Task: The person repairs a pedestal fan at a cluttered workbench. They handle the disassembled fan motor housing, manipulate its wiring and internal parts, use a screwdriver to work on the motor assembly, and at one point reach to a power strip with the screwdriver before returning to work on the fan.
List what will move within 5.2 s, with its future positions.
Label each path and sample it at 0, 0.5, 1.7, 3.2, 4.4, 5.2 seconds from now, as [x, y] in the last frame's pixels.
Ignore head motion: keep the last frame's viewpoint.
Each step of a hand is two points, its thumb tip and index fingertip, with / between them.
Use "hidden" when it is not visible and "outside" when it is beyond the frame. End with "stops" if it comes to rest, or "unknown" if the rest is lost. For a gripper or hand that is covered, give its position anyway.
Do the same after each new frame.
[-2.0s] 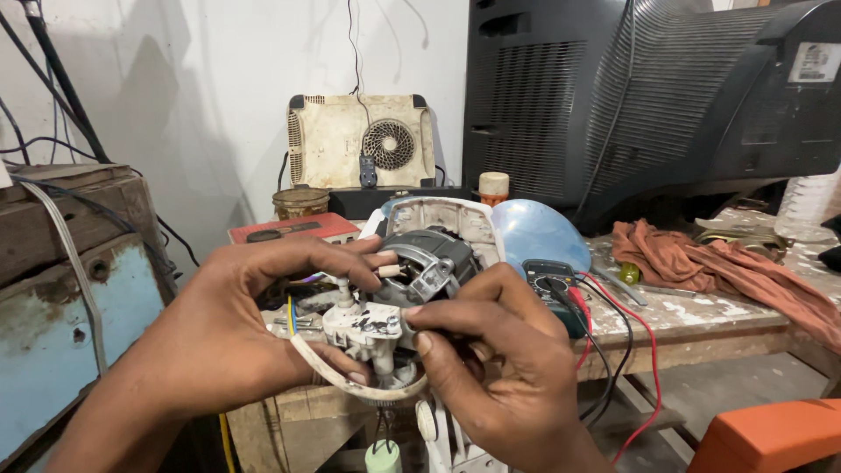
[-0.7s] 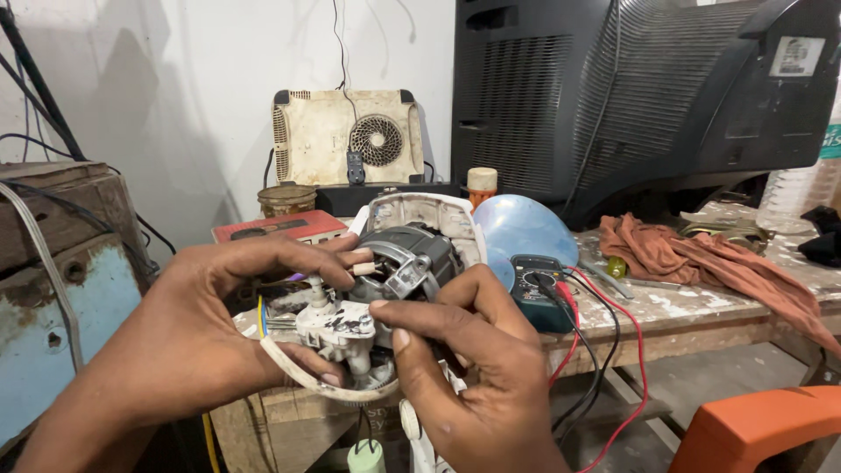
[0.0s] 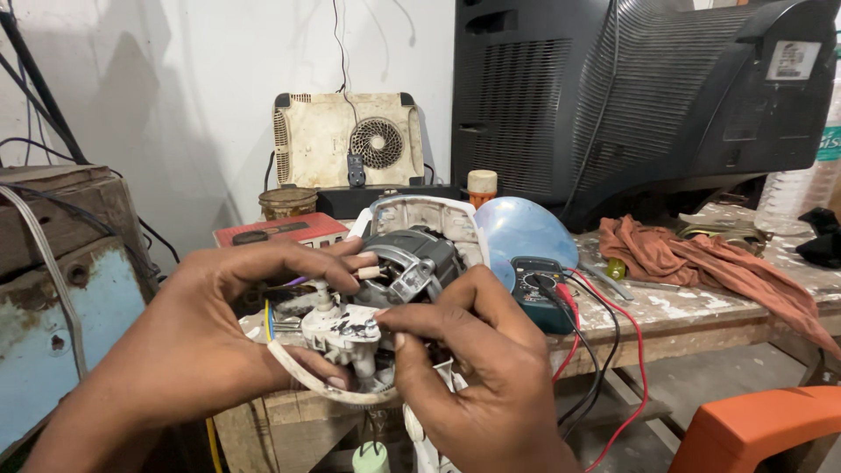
left hand: [337, 386]/[352, 292] [337, 383]/[349, 293] [333, 381]/[347, 297] [362, 358]/[356, 282] [354, 364]/[356, 293] [350, 377]/[348, 294]
right hand: [399, 342]/[387, 309] [412, 344]/[395, 310] [403, 344]/[388, 314] [409, 341]/[414, 311] [402, 337]/[410, 311] [399, 344]/[404, 311]

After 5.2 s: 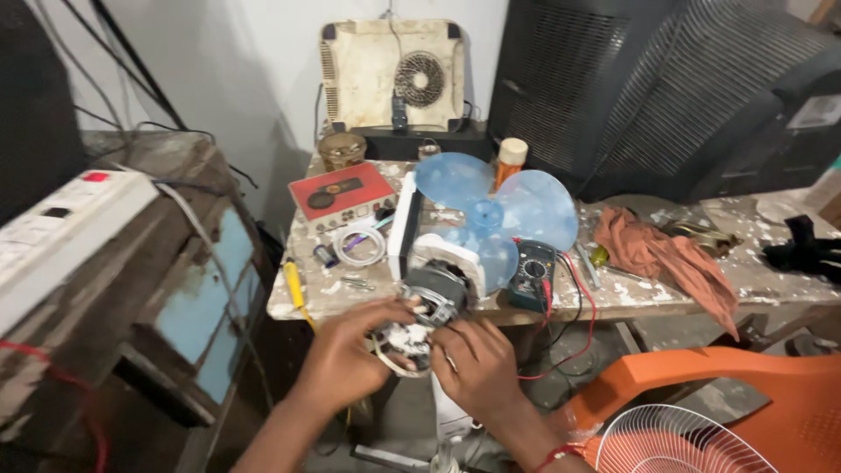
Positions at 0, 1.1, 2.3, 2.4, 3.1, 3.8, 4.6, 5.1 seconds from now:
pedestal fan with exposed motor: [424, 309] [433, 313] [432, 312] [430, 313] [439, 318] stops
yellow-handled screwdriver: [607, 260] [607, 260] [607, 260] [607, 260] [607, 260] [598, 260] [487, 421] [500, 442]
left hand: [408, 361]/[408, 318] [408, 357]/[417, 328] [407, 363]/[410, 324] [410, 367]/[410, 326] [418, 382]/[417, 341] [418, 378]/[415, 338] [423, 368]/[423, 329] [433, 372]/[426, 333]
right hand: [434, 345]/[438, 334] [446, 356]/[445, 344] [438, 360]/[436, 341] [438, 355]/[438, 338] [596, 250]/[613, 250] [613, 258]/[605, 262] [485, 442]/[481, 402] [501, 461]/[497, 415]

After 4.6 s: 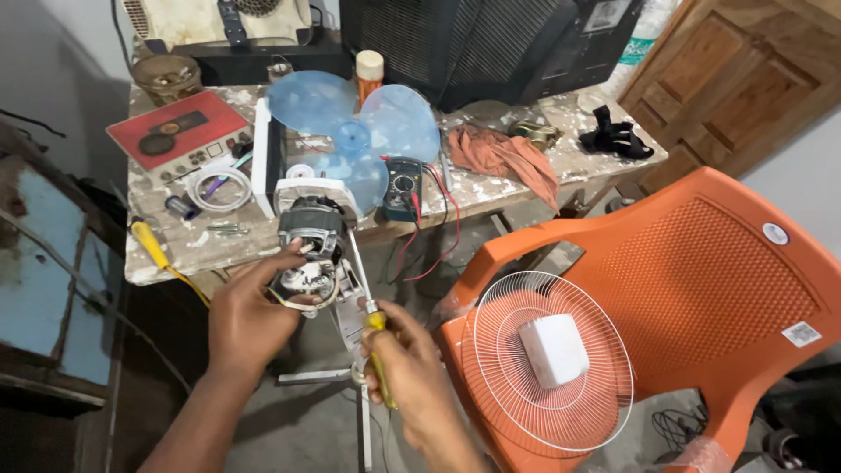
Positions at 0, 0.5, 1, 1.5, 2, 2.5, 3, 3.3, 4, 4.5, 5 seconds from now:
yellow-handled screwdriver: [373, 322] [387, 335] [368, 343] [368, 343] [364, 342] [365, 341] [368, 335] [380, 334] [383, 332] [382, 337] [385, 331]
left hand: [309, 295]/[300, 261] [319, 295]/[304, 263] [321, 295]/[305, 266] [321, 297]/[305, 267] [318, 296]/[305, 267] [319, 296]/[306, 267] [327, 289]/[311, 262] [333, 290]/[316, 264] stops
right hand: [372, 338]/[366, 309] [388, 348]/[381, 315] [370, 358]/[367, 329] [367, 358]/[364, 331] [365, 357]/[362, 329] [364, 354]/[363, 328] [362, 340]/[370, 330] [389, 324]/[376, 329] [388, 319]/[377, 336] [387, 328]/[374, 340] [391, 318]/[380, 334]

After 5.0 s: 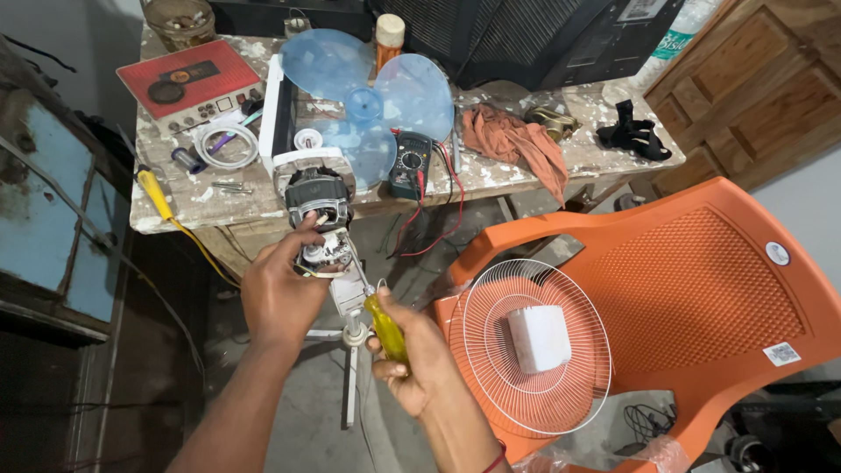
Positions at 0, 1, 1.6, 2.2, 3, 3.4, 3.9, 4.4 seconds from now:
yellow-handled screwdriver: [376, 307] [382, 302] [384, 304] [389, 319] [256, 388] [168, 429] [84, 419] outside
left hand: [332, 264]/[317, 241] [333, 267]/[317, 244] [329, 269]/[319, 246] [341, 306]/[328, 244] [254, 368]/[255, 336] [165, 388]/[168, 355] [77, 375]/[91, 354] outside
right hand: [382, 296]/[371, 309] [393, 290]/[380, 303] [397, 292]/[381, 304] [405, 312]/[385, 319] [272, 385]/[248, 384] [178, 421]/[166, 425] [67, 451]/[81, 431] outside

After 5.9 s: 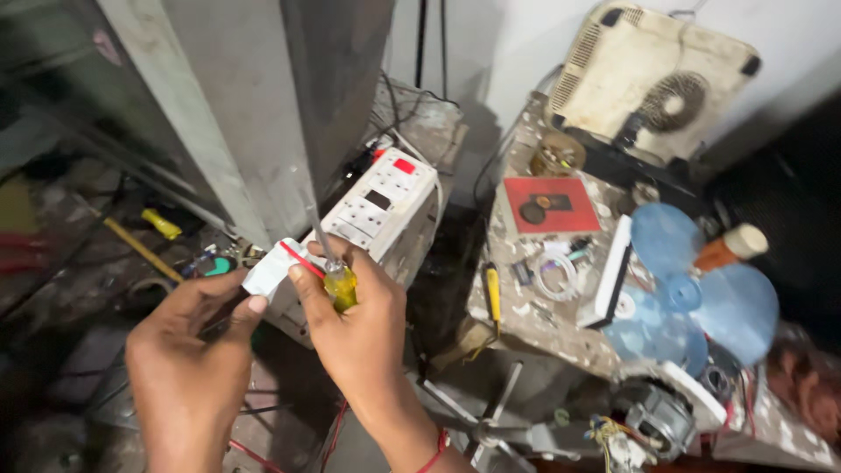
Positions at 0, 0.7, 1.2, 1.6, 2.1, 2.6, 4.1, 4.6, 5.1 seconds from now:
yellow-handled screwdriver: [336, 272] [306, 267] [318, 278] [247, 361] [227, 339] [212, 347] [217, 340] [223, 335] [227, 333]
left hand: [259, 298]/[246, 277] [232, 320]/[239, 281] [147, 346]/[113, 320] [221, 298]/[178, 307] [192, 298]/[119, 303] [113, 413]/[87, 470] [122, 381]/[108, 442] [166, 330]/[144, 380] [183, 311]/[164, 338]
right hand: [295, 267]/[318, 246] [250, 309]/[308, 225] [268, 306]/[319, 245] [254, 376]/[256, 340] [241, 361]/[236, 308] [198, 355]/[218, 318] [204, 353]/[225, 317] [215, 352]/[230, 310] [234, 355]/[239, 295]

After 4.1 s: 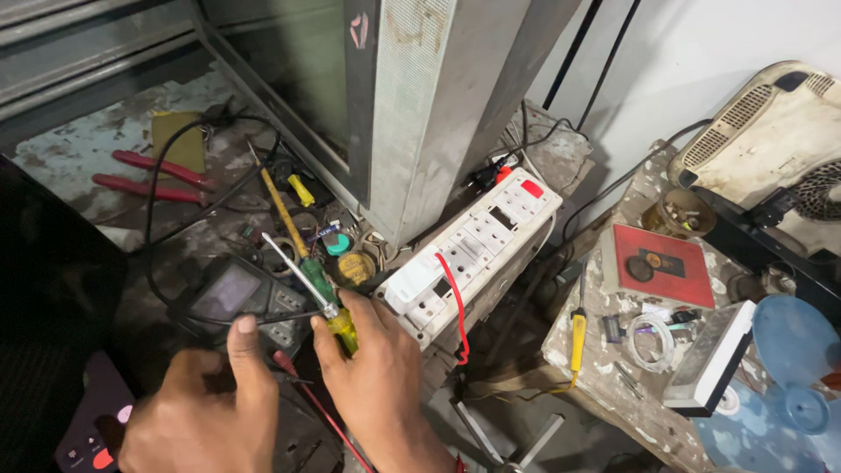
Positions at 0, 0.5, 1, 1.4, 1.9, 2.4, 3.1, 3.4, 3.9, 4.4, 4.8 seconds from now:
yellow-handled screwdriver: [332, 313] [337, 309] [344, 308] [377, 301] [419, 321] [331, 313] [357, 351] [418, 346] [466, 373] [638, 298] [820, 334]
green-handled screwdriver with yellow shaft: [293, 233] [293, 233] [293, 233] [316, 238] [288, 270] [194, 262] [294, 315] [303, 309] [355, 344] [452, 304] [541, 311]
left hand: [247, 325]/[221, 374] [293, 290]/[262, 329] [313, 277]/[289, 296] [323, 263]/[312, 264] [293, 311]/[293, 246] [191, 259]/[168, 255] [278, 312]/[294, 293] [340, 364]/[317, 310] [327, 306]/[329, 288] [430, 271]/[410, 287] [532, 284]/[511, 288]
right hand: [319, 321]/[343, 293] [327, 322]/[348, 287] [343, 331]/[363, 276] [354, 302]/[381, 299] [383, 326]/[371, 330] [322, 368]/[335, 300] [360, 348]/[344, 343] [396, 376]/[411, 334] [431, 412]/[444, 368] [625, 307]/[588, 290] [825, 386]/[750, 331]

